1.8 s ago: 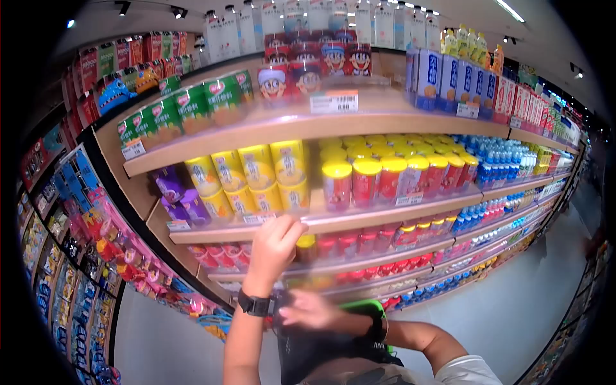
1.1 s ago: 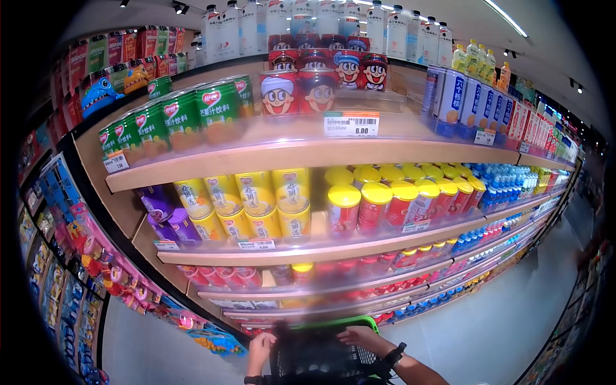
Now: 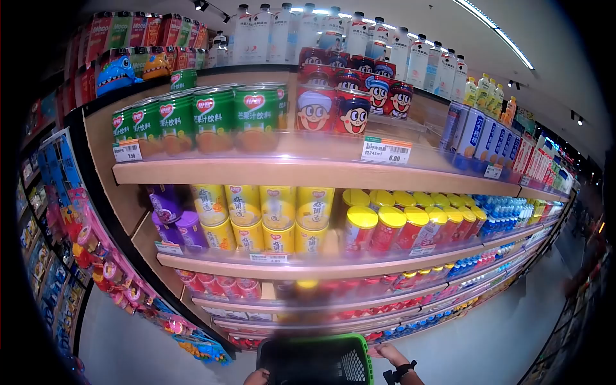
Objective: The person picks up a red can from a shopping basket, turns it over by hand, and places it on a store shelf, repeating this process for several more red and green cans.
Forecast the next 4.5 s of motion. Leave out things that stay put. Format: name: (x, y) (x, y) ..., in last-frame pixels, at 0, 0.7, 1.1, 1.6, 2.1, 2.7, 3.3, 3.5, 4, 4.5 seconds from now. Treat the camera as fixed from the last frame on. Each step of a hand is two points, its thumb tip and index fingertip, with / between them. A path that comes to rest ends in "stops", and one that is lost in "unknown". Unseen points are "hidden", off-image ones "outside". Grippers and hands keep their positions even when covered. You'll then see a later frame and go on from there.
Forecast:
red milk can with dark-hatted cartoon face: hidden hidden hidden hidden hidden (297, 378) (299, 376) (300, 366) (327, 337) (374, 313)
left hand: (266, 377)/(269, 374) (277, 371)/(278, 370) (277, 375)/(279, 373) (270, 375)/(274, 376) (291, 378)/(293, 378) (303, 375)/(292, 376) (288, 371)/(290, 372) (286, 360)/(288, 357) (323, 336)/(310, 314) (364, 316)/(357, 294)
right hand: (374, 347)/(369, 349) (361, 371)/(361, 372) (357, 378)/(358, 380) (342, 378)/(335, 381) (303, 376)/(300, 378) (298, 377)/(295, 377) (307, 381)/(304, 365) (305, 376)/(302, 359) (329, 356)/(344, 323) (373, 337)/(395, 300)

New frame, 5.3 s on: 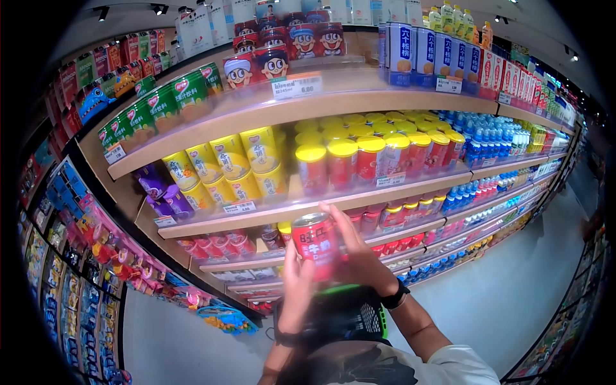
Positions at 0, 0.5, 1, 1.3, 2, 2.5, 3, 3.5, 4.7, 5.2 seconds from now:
red milk can with dark-hatted cartoon face: (317, 243) (305, 235) (312, 244) (321, 254) (298, 242) (308, 186) (300, 31) (314, 59) (305, 61) (303, 61)
left hand: (313, 256)/(303, 230) (299, 258)/(283, 228) (313, 267)/(294, 235) (299, 268)/(306, 244) (302, 259)/(275, 229) (318, 220)/(292, 161) (294, 25)/(290, 6) (304, 57)/(293, 41) stops
right hand: (323, 267)/(328, 211) (306, 252)/(317, 205) (320, 267)/(316, 205) (323, 276)/(321, 214) (311, 278)/(306, 216) (325, 205)/(323, 140) (314, 27)/outside (326, 53)/(323, 43) (317, 65)/(315, 49) (315, 66)/(314, 52)

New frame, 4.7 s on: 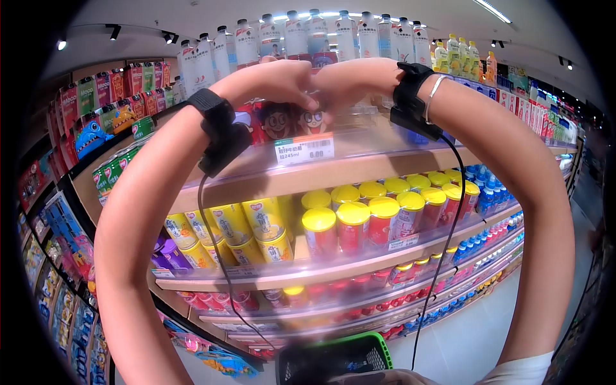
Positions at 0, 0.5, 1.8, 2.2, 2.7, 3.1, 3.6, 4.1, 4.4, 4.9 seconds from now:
red milk can with blue-capped cartoon face: hidden hidden hidden hidden outside outside outside outside (338, 381) (376, 333)
left hand: (315, 108)/(303, 84) (313, 108)/(302, 89) (236, 98)/(242, 63) (160, 324)/(151, 317) outside (305, 381)/(308, 380) outside (322, 384)/outside (335, 378)/(334, 379) (366, 345)/(359, 324)
right hand: (327, 120)/(323, 101) (325, 121)/(323, 104) (303, 111)/(327, 69) (502, 326)/(508, 297) (365, 355)/(365, 363) (354, 370)/(355, 372) (334, 378)/(332, 380) (326, 384)/outside (346, 382)/(342, 373) (374, 353)/(381, 334)

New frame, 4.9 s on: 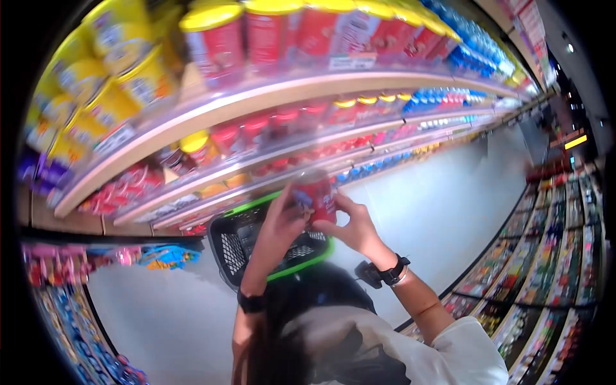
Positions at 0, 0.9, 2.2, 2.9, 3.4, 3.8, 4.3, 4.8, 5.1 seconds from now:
red milk can with blue-capped cartoon face: (315, 198) (263, 238) (254, 230) (252, 243) (252, 254) (268, 219) (274, 213) hidden hidden
left hand: (303, 220)/(289, 185) (251, 270)/(222, 199) (202, 264)/(237, 201) (216, 292)/(241, 211) (254, 294)/(209, 220) (274, 264)/(209, 191) (287, 265)/(226, 187) unknown
right hand: (315, 227)/(321, 198) (306, 263)/(278, 161) (260, 281)/(295, 164) (265, 281)/(277, 185) (301, 301)/(267, 167) (290, 258)/(281, 153) (319, 236)/(299, 138) unknown

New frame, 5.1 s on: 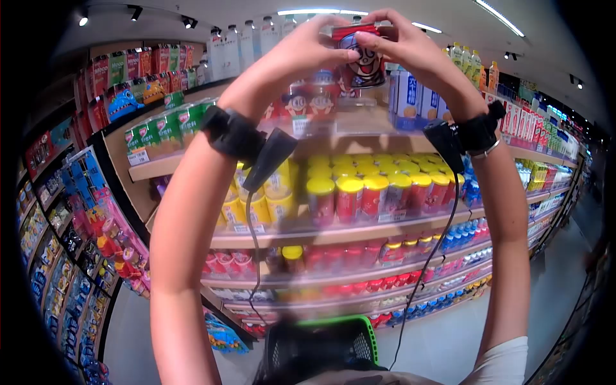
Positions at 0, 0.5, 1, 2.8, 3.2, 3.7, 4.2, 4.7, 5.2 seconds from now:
red milk can with blue-capped cartoon face: (360, 56) (359, 79) (357, 99) hidden hidden hidden hidden hidden (353, 99)
red milk can with red-capped cartoon face: hidden hidden hidden (300, 362) (300, 362) (297, 368) (311, 360) (333, 314) (326, 262)
left hand: (358, 57)/(350, 33) (362, 84)/(357, 61) (360, 100)/(362, 91) (236, 230)/(238, 218) (293, 363)/(297, 364) (308, 368)/(302, 365) (309, 355)/(305, 358) (318, 313)/(330, 309) (325, 274)/(313, 242)
right hand: (360, 39)/(364, 24) (356, 77)/(350, 62) (361, 95)/(364, 89) (380, 226)/(378, 217) (342, 363)/(342, 363) (319, 364)/(319, 361) (317, 362)/(312, 354) (337, 321)/(334, 316) (322, 291)/(316, 263)

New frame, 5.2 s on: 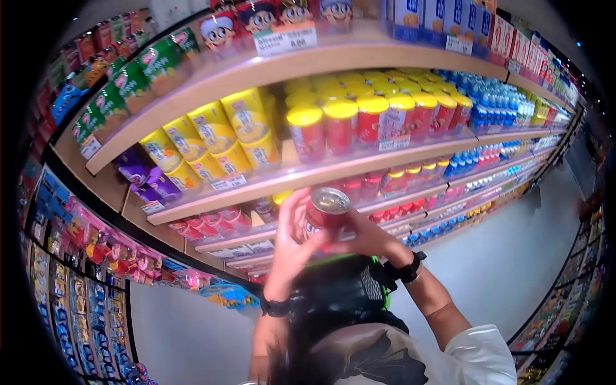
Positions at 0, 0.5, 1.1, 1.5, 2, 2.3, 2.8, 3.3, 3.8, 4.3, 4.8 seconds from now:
red milk can with red-capped cartoon face: (326, 214) (297, 171) (285, 93) (266, 120) (250, 160) (279, 169) (258, 143) outside (228, 31) (225, 35) (217, 39)
left hand: (329, 234)/(306, 189) (300, 230)/(278, 157) (261, 134)/(258, 73) (297, 159)/(227, 112) (294, 227)/(231, 161) (296, 251)/(228, 163) (299, 188)/(215, 126) outside (225, 37)/(217, 3) (203, 23)/(200, 11) (198, 25)/(196, 12)
right hand: (327, 253)/(314, 215) (324, 219)/(295, 113) (311, 93)/(298, 60) (275, 124)/(299, 75) (284, 180)/(297, 77) (284, 219)/(293, 97) (255, 167)/(274, 70) outside (235, 22)/(225, 0) (226, 29)/(211, 10) (220, 35)/(210, 11)

